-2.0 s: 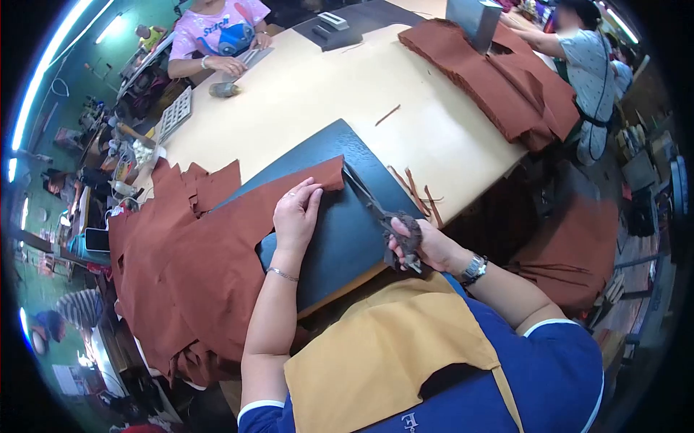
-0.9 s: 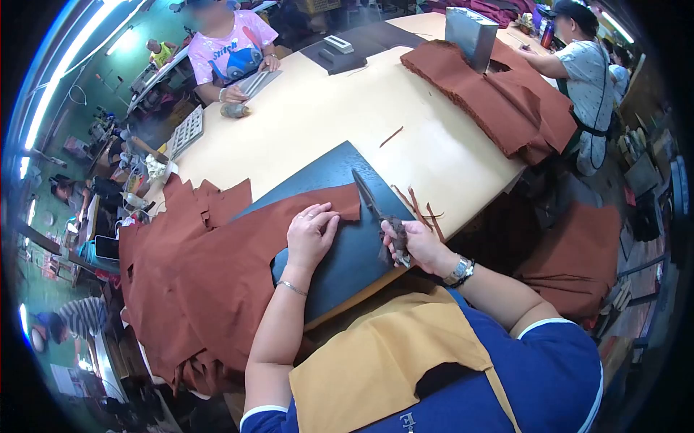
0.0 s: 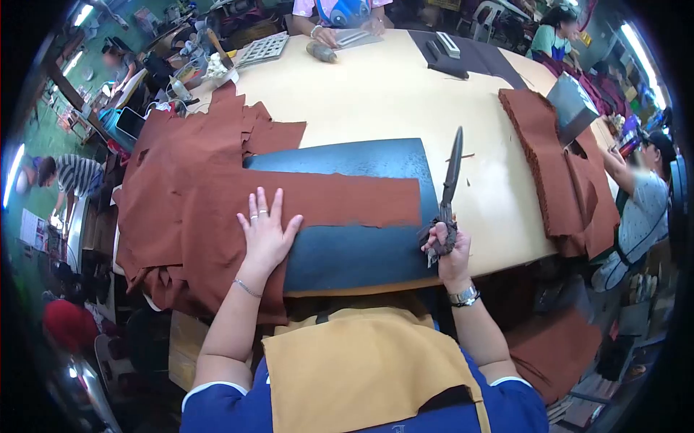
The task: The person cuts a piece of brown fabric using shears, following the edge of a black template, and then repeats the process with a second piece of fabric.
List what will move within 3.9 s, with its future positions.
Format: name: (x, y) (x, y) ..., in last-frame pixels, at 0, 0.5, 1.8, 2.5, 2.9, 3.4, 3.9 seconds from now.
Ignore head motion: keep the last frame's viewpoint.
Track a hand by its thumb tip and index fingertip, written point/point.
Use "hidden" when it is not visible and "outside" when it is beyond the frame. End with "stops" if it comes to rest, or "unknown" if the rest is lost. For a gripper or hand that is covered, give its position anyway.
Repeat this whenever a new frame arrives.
large shears with cloth-wrapped handles: (446, 208) (452, 206) (440, 208) (448, 207) (449, 246) (433, 289) (438, 285)
brown fabric piece: (226, 216) (276, 187) (229, 173) (220, 173) (220, 169) (229, 169) (228, 171)
left hand: (301, 219)/(279, 190) (397, 194)/(400, 163) (332, 168)/(305, 144) (381, 252)/(386, 217) (376, 231)/(380, 220) (382, 227)/(373, 192) (384, 260)/(390, 236)
right hand: (440, 223)/(432, 230) (438, 229)/(434, 232) (432, 228)/(426, 227) (442, 223)/(434, 226) (437, 271)/(432, 272) (452, 309)/(441, 321) (464, 303)/(446, 311)

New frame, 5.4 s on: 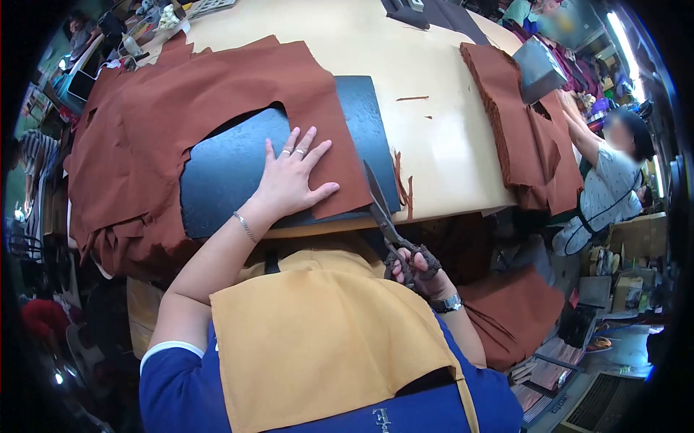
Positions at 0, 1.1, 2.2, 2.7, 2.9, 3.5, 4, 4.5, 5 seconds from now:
large shears with cloth-wrapped handles: (389, 229) (389, 231) (382, 217) (382, 215) (385, 222) (384, 214) stops
brown fabric piece: (179, 110) (183, 96) (203, 99) (207, 102) (209, 101) (210, 102) (218, 102) (220, 109) hidden
left hand: (331, 187)/(324, 143) (335, 194)/(327, 146) (335, 188)/(328, 140) (338, 202)/(333, 153) (338, 198)/(332, 150) (331, 179)/(323, 130) (333, 192)/(329, 141) (332, 174)/(327, 124) unknown
right hand: (420, 253)/(398, 266) (401, 258)/(396, 266) (389, 236)/(382, 248) (388, 233)/(384, 248) (391, 241)/(387, 255) (386, 230)/(382, 242) (387, 225)/(382, 238) stops

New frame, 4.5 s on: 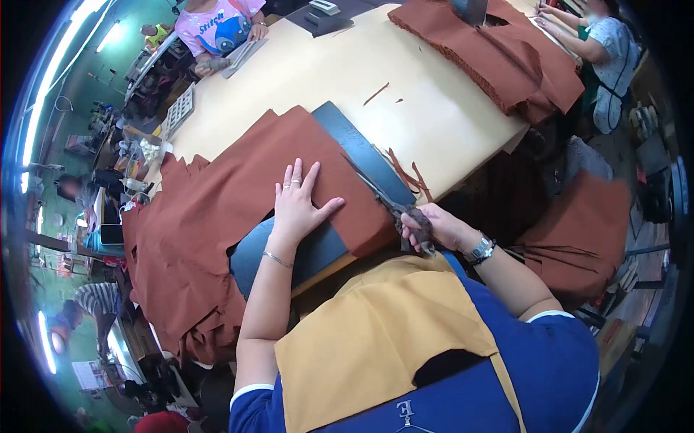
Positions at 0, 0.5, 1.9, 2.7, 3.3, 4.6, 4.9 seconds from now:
large shears with cloth-wrapped handles: (393, 206) (396, 209) (397, 208) (400, 207) (401, 203) (413, 184) (440, 165)
brown fabric piece: (226, 204) hidden hidden hidden (264, 221) (256, 233) (181, 228)
right hand: (402, 215)/(408, 232) (403, 216)/(410, 232) (400, 218)/(404, 233) (402, 216)/(405, 233) (404, 209)/(404, 228) (414, 202)/(411, 219) (440, 186)/(438, 200)

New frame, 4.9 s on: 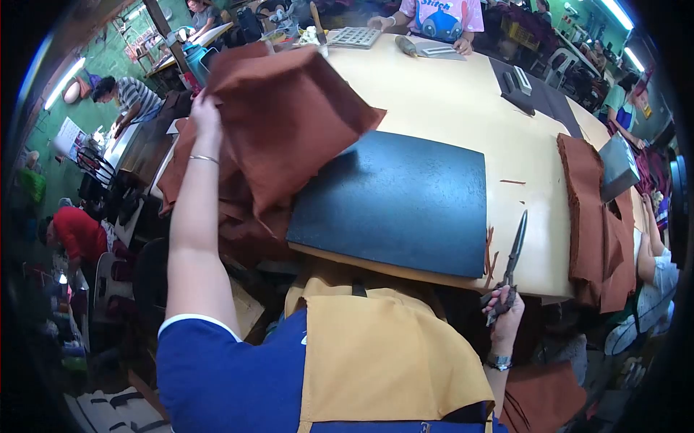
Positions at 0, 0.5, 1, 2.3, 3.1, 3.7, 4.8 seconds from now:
large shears with cloth-wrapped handles: (510, 271) (546, 240) (547, 252) stops
brown fabric piece: (287, 119) (267, 138) stops
brown fabric piece: (542, 395) (542, 395) (542, 395) (542, 395) (542, 395) (552, 403) (587, 384)
bunch of thin brown fabric scraps: (490, 254) (490, 254) (502, 223) hidden hidden hidden hidden
left hand: (213, 98)/(213, 89) (318, 158)/(310, 129) (410, 190)/(409, 168) (488, 330)/(504, 310) (466, 243)/(474, 225) (524, 319)/(527, 314) outside
right hand: (508, 285)/(497, 293) (539, 247)/(546, 245) (503, 193)/(522, 180) (449, 283)/(455, 277) (538, 349)/(545, 351) (513, 394)/(518, 397) (591, 405)/(588, 406)

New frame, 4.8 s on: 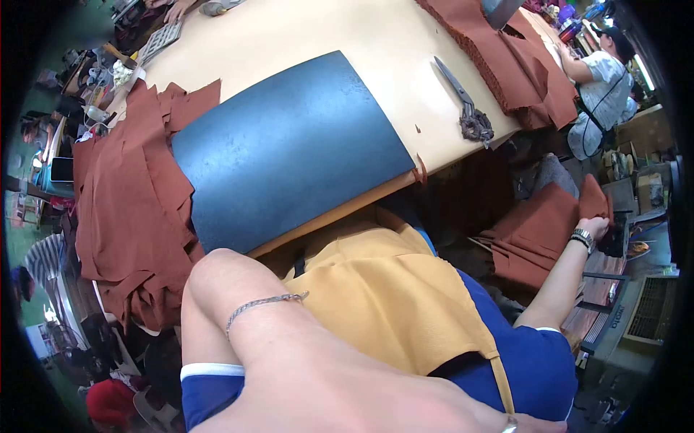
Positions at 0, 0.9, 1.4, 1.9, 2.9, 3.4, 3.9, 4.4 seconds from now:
large shears with cloth-wrapped handles: (466, 103) (466, 103) (466, 103) (466, 103) (466, 103) (465, 100) (458, 114) (393, 190)
brown fabric piece: (590, 201) (247, 137) (273, 134) (272, 142) (206, 138) (254, 125) (252, 125) hidden
left hand: outside (271, 165)/(260, 135) (280, 131)/(265, 105) (225, 132)/(189, 123) (268, 168)/(253, 125) (314, 121)/(284, 92) (305, 125)/(275, 88) unknown
right hand: (605, 216)/(602, 217) (350, 182)/(341, 180) (395, 173)/(382, 167) unknown

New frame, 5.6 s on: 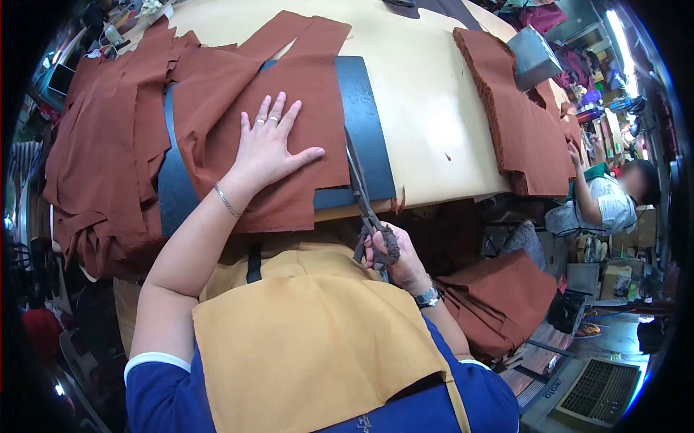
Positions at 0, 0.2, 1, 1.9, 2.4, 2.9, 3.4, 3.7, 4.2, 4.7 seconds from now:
large shears with cloth-wrapped handles: (364, 206) (365, 210) (367, 217) (374, 206) (372, 206) (368, 203) (384, 197) (407, 197) (410, 209) (423, 217)
brown fabric piece: (266, 135) hidden hidden (274, 150) (270, 148) (271, 153) (273, 159) (277, 145) (277, 154) hidden
right hand: (372, 233)/(369, 243) (369, 239)/(370, 245) (370, 239)/(368, 247) (375, 222)/(368, 234) (376, 224)/(368, 235) (373, 220)/(364, 231) (372, 213)/(365, 224) stops

